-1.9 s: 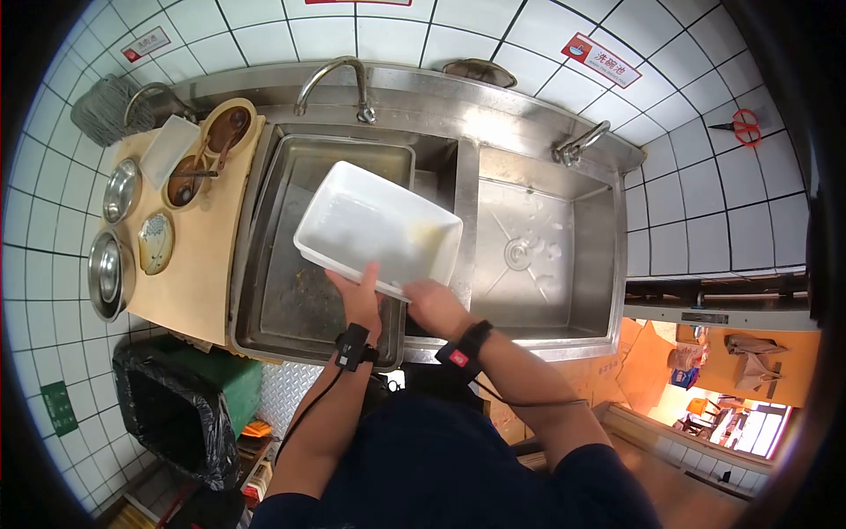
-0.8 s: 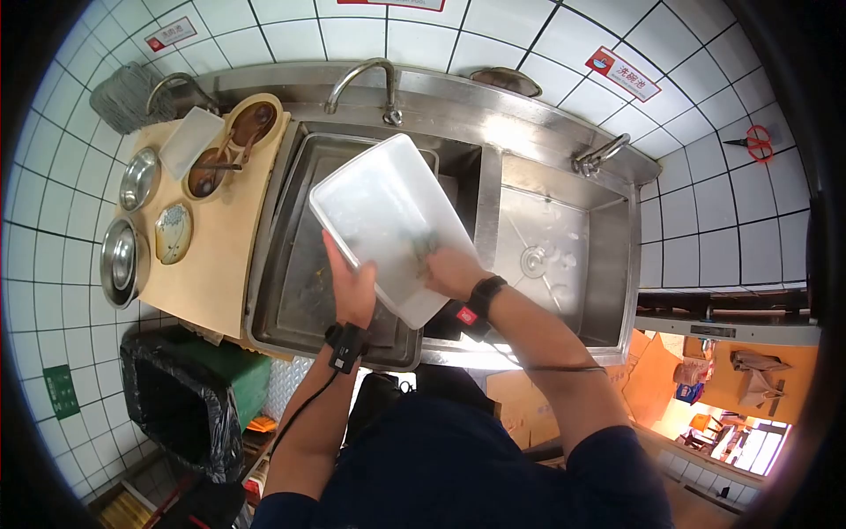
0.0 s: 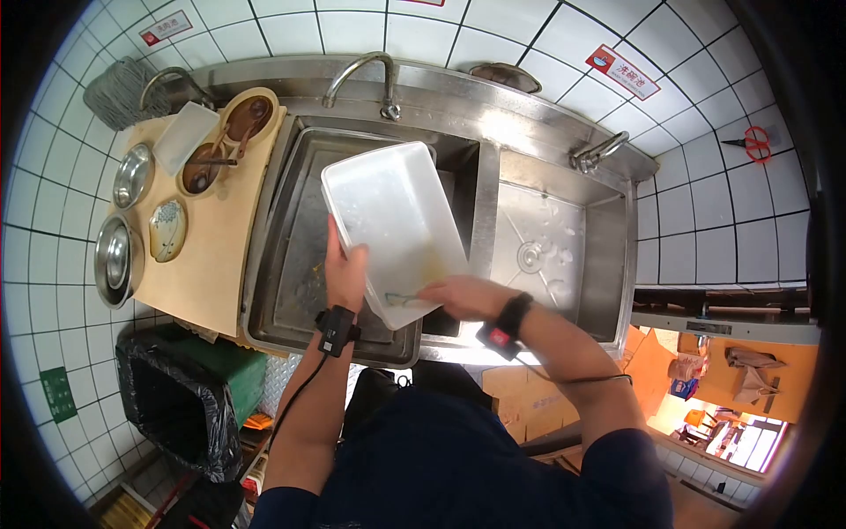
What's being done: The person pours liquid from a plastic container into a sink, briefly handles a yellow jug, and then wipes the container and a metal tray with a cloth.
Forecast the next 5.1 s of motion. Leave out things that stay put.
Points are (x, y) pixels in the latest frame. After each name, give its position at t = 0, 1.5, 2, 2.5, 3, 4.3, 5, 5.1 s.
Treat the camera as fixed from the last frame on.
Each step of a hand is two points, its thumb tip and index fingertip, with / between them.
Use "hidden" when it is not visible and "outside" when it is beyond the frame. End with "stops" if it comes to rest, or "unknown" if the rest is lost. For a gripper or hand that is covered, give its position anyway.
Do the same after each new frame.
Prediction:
white rectangular plastic container: (394, 231) (386, 230) (387, 235) (412, 243) (445, 241) (390, 232) (387, 237) (379, 234)
white and green dishcloth: (403, 298) (410, 300) (406, 305) (445, 304) (457, 306) (432, 226) (376, 309) (375, 313)
left hand: (362, 247)/(335, 214) (350, 238)/(331, 221) (347, 237)/(342, 217) (366, 239)/(372, 220) (409, 269)/(401, 245) (334, 278)/(303, 246) (329, 272)/(311, 242) (324, 272)/(308, 243)
right hand: (445, 300)/(426, 295) (429, 315)/(415, 299) (418, 317)/(410, 305) (468, 322)/(458, 313) (474, 322)/(469, 307) (433, 250)/(427, 242) (384, 316)/(365, 305) (387, 319)/(365, 305)

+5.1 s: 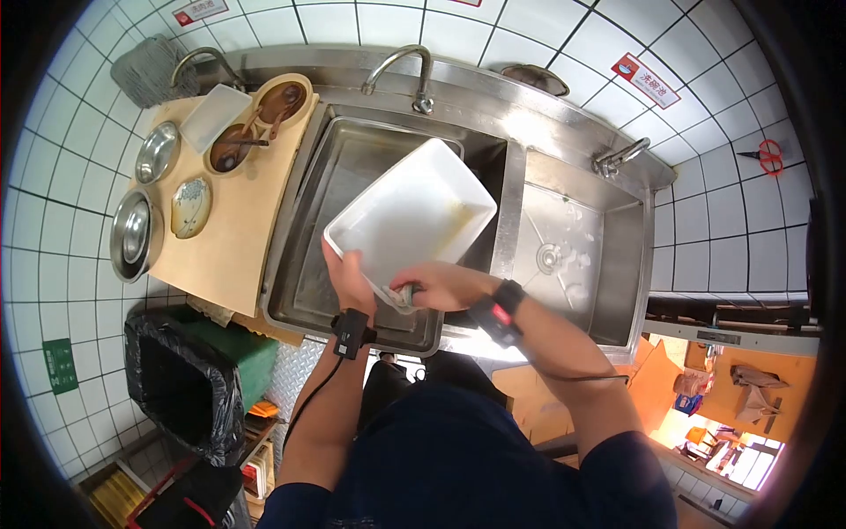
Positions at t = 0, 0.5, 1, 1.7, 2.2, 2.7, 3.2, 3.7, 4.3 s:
white rectangular plastic container: (411, 220) (408, 215) (403, 207) (414, 227) (399, 230) (404, 242) (395, 248) (395, 243) (405, 260)
white and green dishcloth: (403, 296) (402, 295) (400, 289) (412, 300) (478, 221) (417, 195) (420, 254) (407, 250) (426, 218)
left hand: (355, 252)/(339, 224) (355, 247)/(331, 224) (353, 247)/(326, 228) (348, 254)/(343, 225) (335, 260)/(332, 228) (346, 268)/(340, 237) (336, 275)/(315, 238) (330, 273)/(323, 239) (341, 290)/(319, 254)
right hand: (415, 302)/(393, 288) (409, 311)/(400, 292) (410, 310)/(405, 286) (441, 308)/(426, 293) (494, 227)/(488, 223) (437, 229)/(419, 207) (435, 264)/(434, 261) (426, 254)/(416, 253) (441, 230)/(433, 222)

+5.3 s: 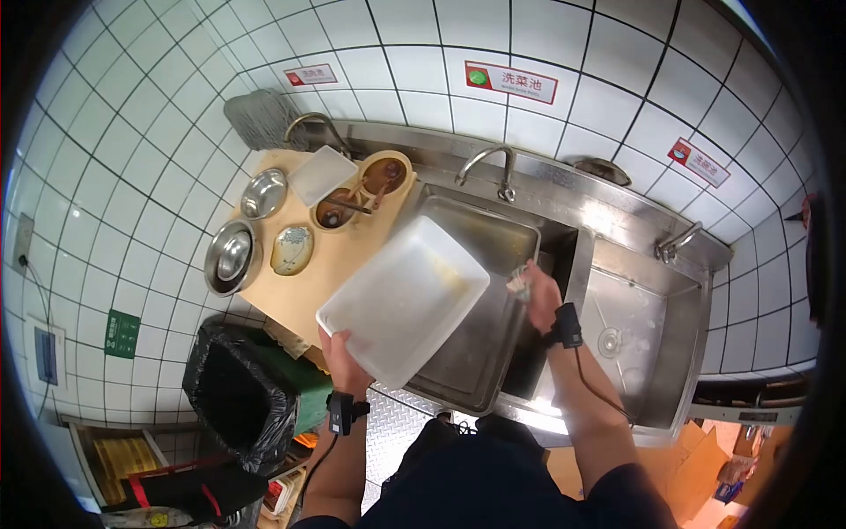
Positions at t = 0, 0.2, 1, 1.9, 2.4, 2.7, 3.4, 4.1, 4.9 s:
white rectangular plastic container: (403, 300) (395, 303) (410, 286) (404, 295) (412, 276) (437, 287) (433, 313) (417, 288) (400, 294)
white and green dishcloth: (520, 282) (494, 294) (485, 292) (476, 316) (492, 301) (483, 268) (492, 225) (446, 294) (473, 296)
left hand: (349, 334)/(339, 307) (343, 338)/(328, 310) (443, 344)/(373, 292) (382, 337)/(333, 314) (430, 346)/(429, 340) (444, 321)/(442, 323) (404, 337)/(412, 332) (408, 312)/(417, 306) (380, 315)/(394, 301)
right hand: (528, 262)/(517, 271) (500, 277)/(493, 280) (490, 272)/(477, 268) (472, 295)/(467, 291) (488, 280)/(487, 286) (475, 279)/(477, 267) (485, 232)/(485, 224) (447, 318)/(440, 295) (479, 330)/(471, 310)

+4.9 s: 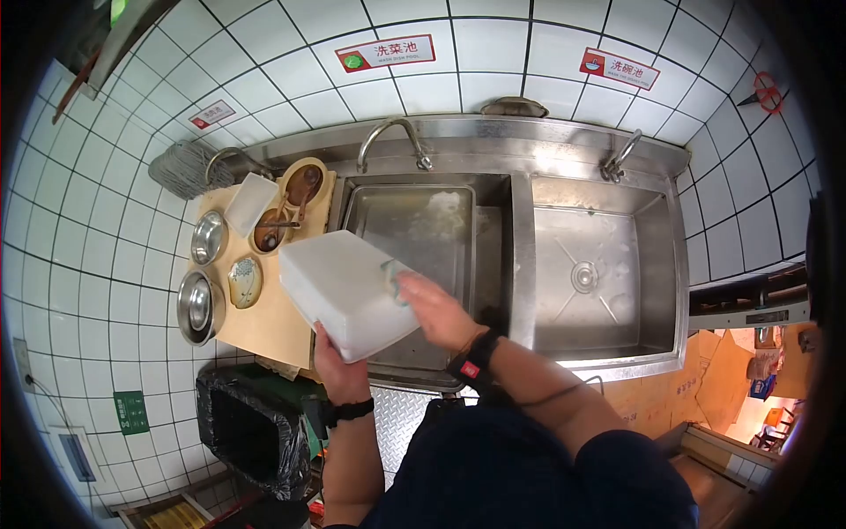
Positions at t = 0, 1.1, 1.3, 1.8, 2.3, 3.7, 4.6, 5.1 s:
white rectangular plastic container: (350, 292) (340, 268) (346, 267) (401, 296) (360, 296) (272, 321) stops
white and green dishcloth: (394, 280) (417, 304) (441, 295) (450, 203) (422, 295) (417, 311) (397, 287) (449, 259)
translucent rectangular plastic lid: (251, 204) (251, 204) (251, 204) (251, 204) (251, 204) (252, 206) (296, 235) (336, 257)
left hand: (317, 323)/(327, 306) (331, 310)/(343, 298) (325, 328)/(336, 312) (365, 350)/(369, 344) (376, 340)/(364, 351) (248, 232)/(246, 235) (347, 298)/(352, 285) (385, 334)/(391, 314)
right hand: (412, 311)/(394, 295) (411, 302)/(408, 292) (443, 272)/(428, 272) (460, 202)/(445, 199) (431, 273)/(416, 274) (436, 310)/(426, 287) (395, 290)/(396, 272) (440, 255)/(440, 249)

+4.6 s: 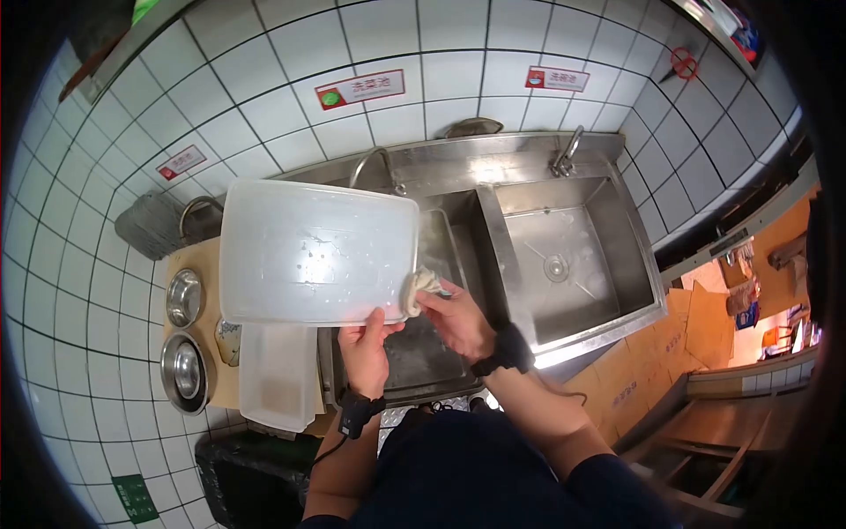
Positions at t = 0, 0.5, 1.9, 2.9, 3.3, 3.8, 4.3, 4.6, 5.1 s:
white and green dishcloth: (422, 290) (459, 257) (436, 291) (453, 289) (449, 285) (395, 298) (408, 293) (422, 298) (476, 314)
translucent rectangular plastic lid: (320, 254) (372, 268) (404, 227) (375, 254) (365, 264) (408, 293) (378, 294) (405, 250) (430, 276)
left hand: (377, 309)/(378, 297) (419, 338)/(418, 319) (393, 308)/(395, 304) (397, 317)/(391, 302) (362, 316)/(357, 289) (401, 338)/(391, 290) (379, 344)/(367, 287) (413, 328)/(405, 275) (384, 306)/(348, 281)
right hand: (422, 292)/(416, 277) (453, 254)/(448, 252) (431, 290)/(422, 283) (451, 289)/(440, 285) (448, 293)/(444, 285) (410, 326)/(382, 299) (411, 321)/(401, 287) (428, 283)/(399, 280) (460, 279)/(447, 275)

